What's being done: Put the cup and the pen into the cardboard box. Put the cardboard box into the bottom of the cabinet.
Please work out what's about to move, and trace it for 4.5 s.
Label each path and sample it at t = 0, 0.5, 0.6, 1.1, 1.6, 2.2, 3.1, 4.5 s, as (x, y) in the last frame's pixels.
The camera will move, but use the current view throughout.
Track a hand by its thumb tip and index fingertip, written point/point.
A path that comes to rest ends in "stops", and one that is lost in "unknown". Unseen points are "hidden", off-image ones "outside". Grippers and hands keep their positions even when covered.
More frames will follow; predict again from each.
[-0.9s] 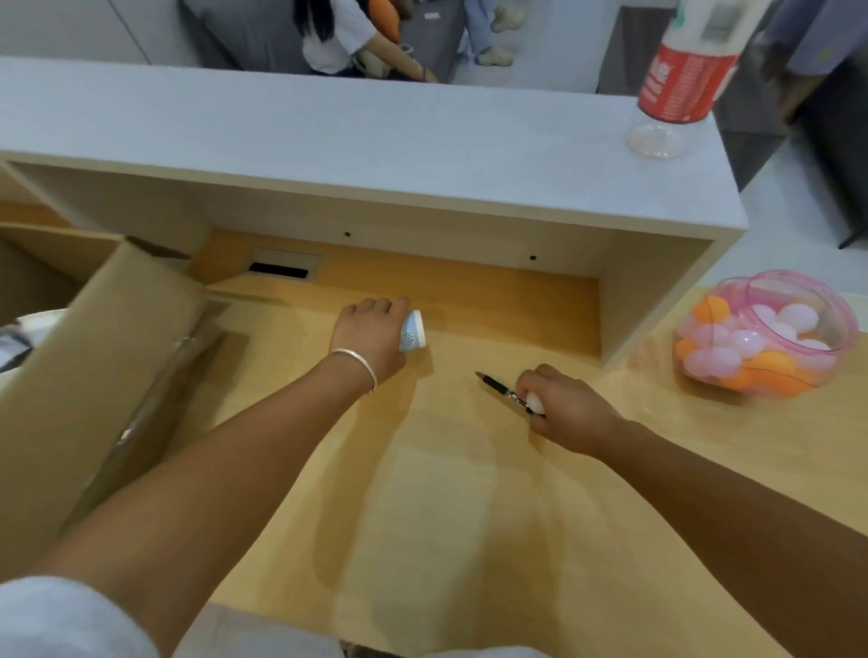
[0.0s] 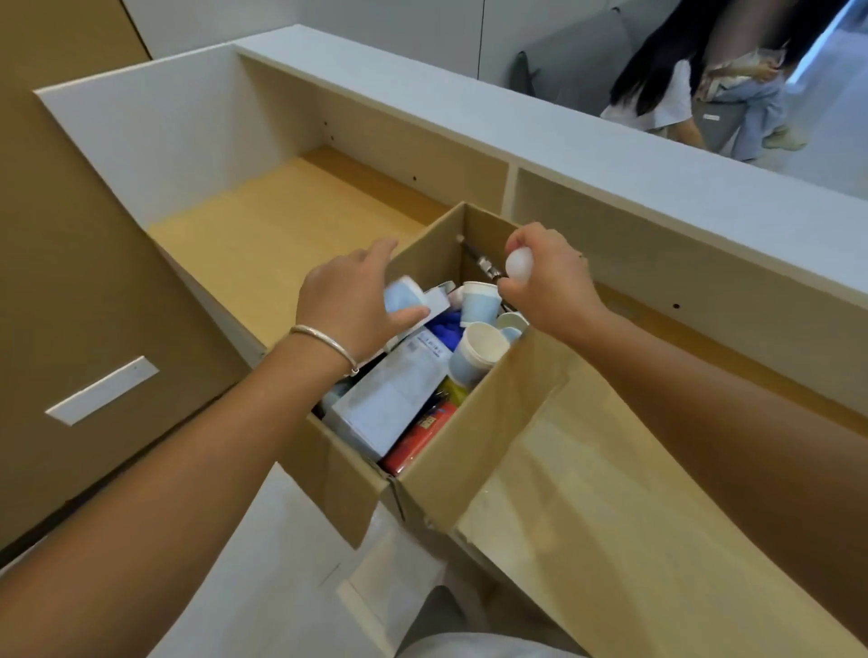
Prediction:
light blue paper cup: (403, 297) (442, 364) stops
black pen: (484, 263) (480, 317) stops
white ping-pong ball: (519, 265) (448, 318) stops
open cardboard box: (427, 373) (427, 373) (427, 373) (427, 373) (440, 365) (463, 370) (673, 605) outside
left hand: (428, 305)/(393, 240) (393, 311)/(367, 255) (373, 308)/(345, 255) (301, 376)/(246, 339) (358, 412)/(292, 369) (336, 368)/(332, 316) (555, 559)/(631, 517) outside
right hand: (499, 282)/(506, 249) (501, 309)/(504, 262) (509, 312)/(513, 267) (533, 281)/(540, 240) (516, 290)/(503, 240) (619, 342)/(614, 302) outside unknown

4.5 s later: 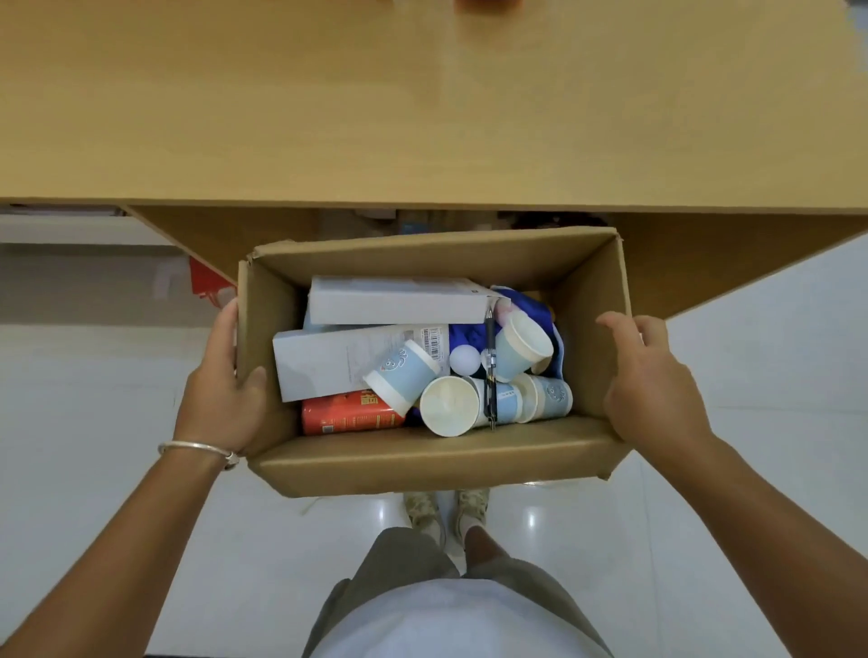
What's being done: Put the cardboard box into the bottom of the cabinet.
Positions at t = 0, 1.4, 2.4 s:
open cardboard box: (434, 361) (441, 352) (440, 306)
left hand: (260, 365)/(244, 294) (376, 343)/(373, 337) (381, 293)/(382, 287)
right hand: (622, 387)/(604, 321) (497, 343)/(501, 341) (492, 304)/(497, 290)

